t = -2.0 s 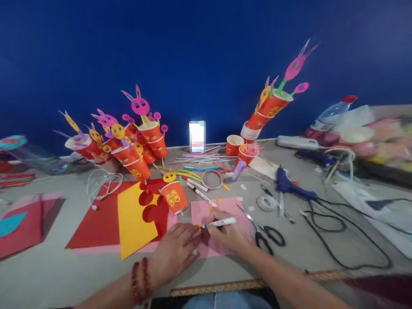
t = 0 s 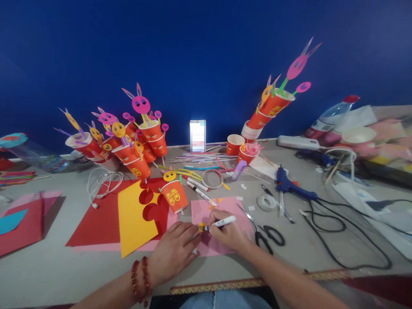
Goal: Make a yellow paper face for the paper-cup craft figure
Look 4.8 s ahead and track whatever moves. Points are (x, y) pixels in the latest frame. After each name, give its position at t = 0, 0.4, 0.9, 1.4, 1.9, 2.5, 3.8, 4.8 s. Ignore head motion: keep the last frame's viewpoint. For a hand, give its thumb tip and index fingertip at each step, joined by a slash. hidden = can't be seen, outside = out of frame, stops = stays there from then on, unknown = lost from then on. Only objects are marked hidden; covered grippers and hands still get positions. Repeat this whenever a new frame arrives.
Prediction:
right hand: (213, 227)/(215, 230) (213, 225)/(215, 228) (214, 224)/(215, 228) (213, 225)/(215, 229) (212, 225)/(213, 229) (211, 225)/(212, 229) (213, 225)/(214, 229) (214, 218)/(216, 223)

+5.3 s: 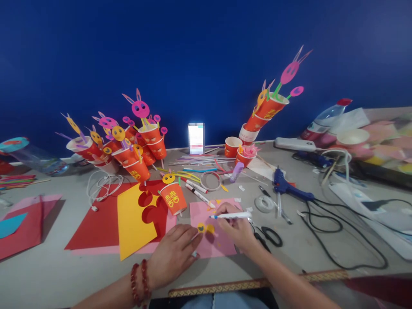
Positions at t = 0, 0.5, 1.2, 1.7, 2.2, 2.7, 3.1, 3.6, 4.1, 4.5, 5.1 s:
white marker with blue tip: (231, 215) (228, 222) (227, 223) (226, 223) (226, 222) (227, 222) (228, 222) (230, 222) (226, 224) stops
left hand: (199, 252)/(203, 237) (211, 265)/(210, 241) stops
right hand: (218, 218)/(217, 220) (217, 226)/(218, 230) (216, 224)/(217, 231) (217, 225)/(216, 230) (217, 226)/(219, 231) (218, 225)/(219, 230) (218, 224)/(221, 229) (219, 223)/(221, 230) (216, 225)/(219, 232) stops

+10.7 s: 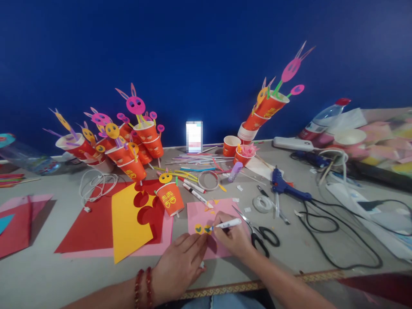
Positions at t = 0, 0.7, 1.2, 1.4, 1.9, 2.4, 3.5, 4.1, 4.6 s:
white marker with blue tip: (226, 224) (230, 223) (229, 223) (228, 223) (229, 223) (235, 221) (246, 250) (257, 243) (271, 243)
left hand: (207, 269)/(208, 243) (206, 268)/(209, 242) (208, 268)/(209, 242) (208, 268)/(208, 242) (207, 268)/(208, 242) (207, 267)/(209, 242) (202, 244)/(201, 247) (222, 229)/(219, 230) (233, 219)/(236, 222)
right hand: (216, 227)/(218, 233) (217, 225)/(220, 231) (217, 225)/(221, 232) (216, 226)/(220, 232) (216, 225)/(219, 232) (219, 217)/(220, 224) (225, 244)/(223, 250) (231, 234)/(231, 234) (239, 229)/(242, 232)

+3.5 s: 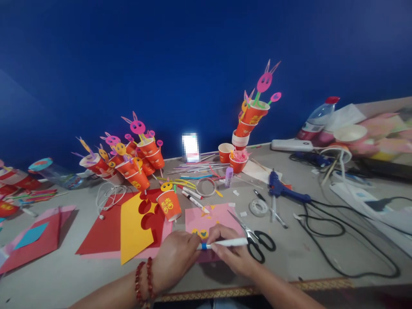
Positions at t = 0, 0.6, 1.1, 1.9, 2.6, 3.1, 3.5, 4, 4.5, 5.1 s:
white marker with blue tip: (225, 244) (231, 234) (243, 234) (210, 196) (192, 175) stops
left hand: (197, 245)/(196, 248) (210, 228)/(210, 230) (220, 218)/(225, 222) (191, 169)/(190, 163) (200, 246)/(202, 234) (200, 237)/(203, 233) (200, 237)/(204, 232) (195, 233)/(203, 233) (196, 232)/(202, 232) (204, 230)/(204, 228)
right hand: (211, 241)/(210, 247) (218, 233)/(220, 233) (227, 228)/(231, 232) (212, 223)/(212, 231) (211, 219)/(212, 227) (211, 218)/(213, 226) (212, 216)/(214, 224) (215, 214)/(217, 222) (248, 211)/(245, 213) unknown

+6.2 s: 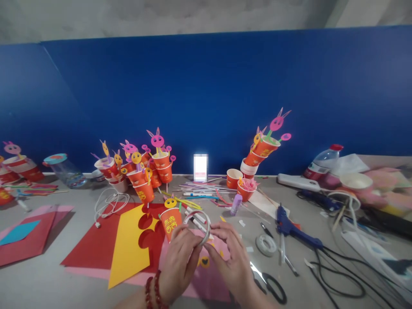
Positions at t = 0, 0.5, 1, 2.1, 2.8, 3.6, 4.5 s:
thin roll of tape: (196, 228) (195, 230) (194, 230) (209, 208) stops
small yellow paper circle with heart: (205, 262) (205, 262) (205, 262) (205, 262) (205, 262) (206, 265) (206, 248)
left hand: (196, 245)/(206, 245) (196, 246)/(203, 248) (197, 246)/(203, 250) (210, 210)/(209, 215) (199, 265)/(204, 259) (199, 265)/(207, 265) (199, 243)/(211, 239)
right hand: (210, 243)/(208, 233) (211, 243)/(212, 239) (210, 246)/(210, 240) (237, 220)/(235, 220) (229, 224)/(227, 227) (225, 224)/(223, 227) (211, 244)/(209, 223)

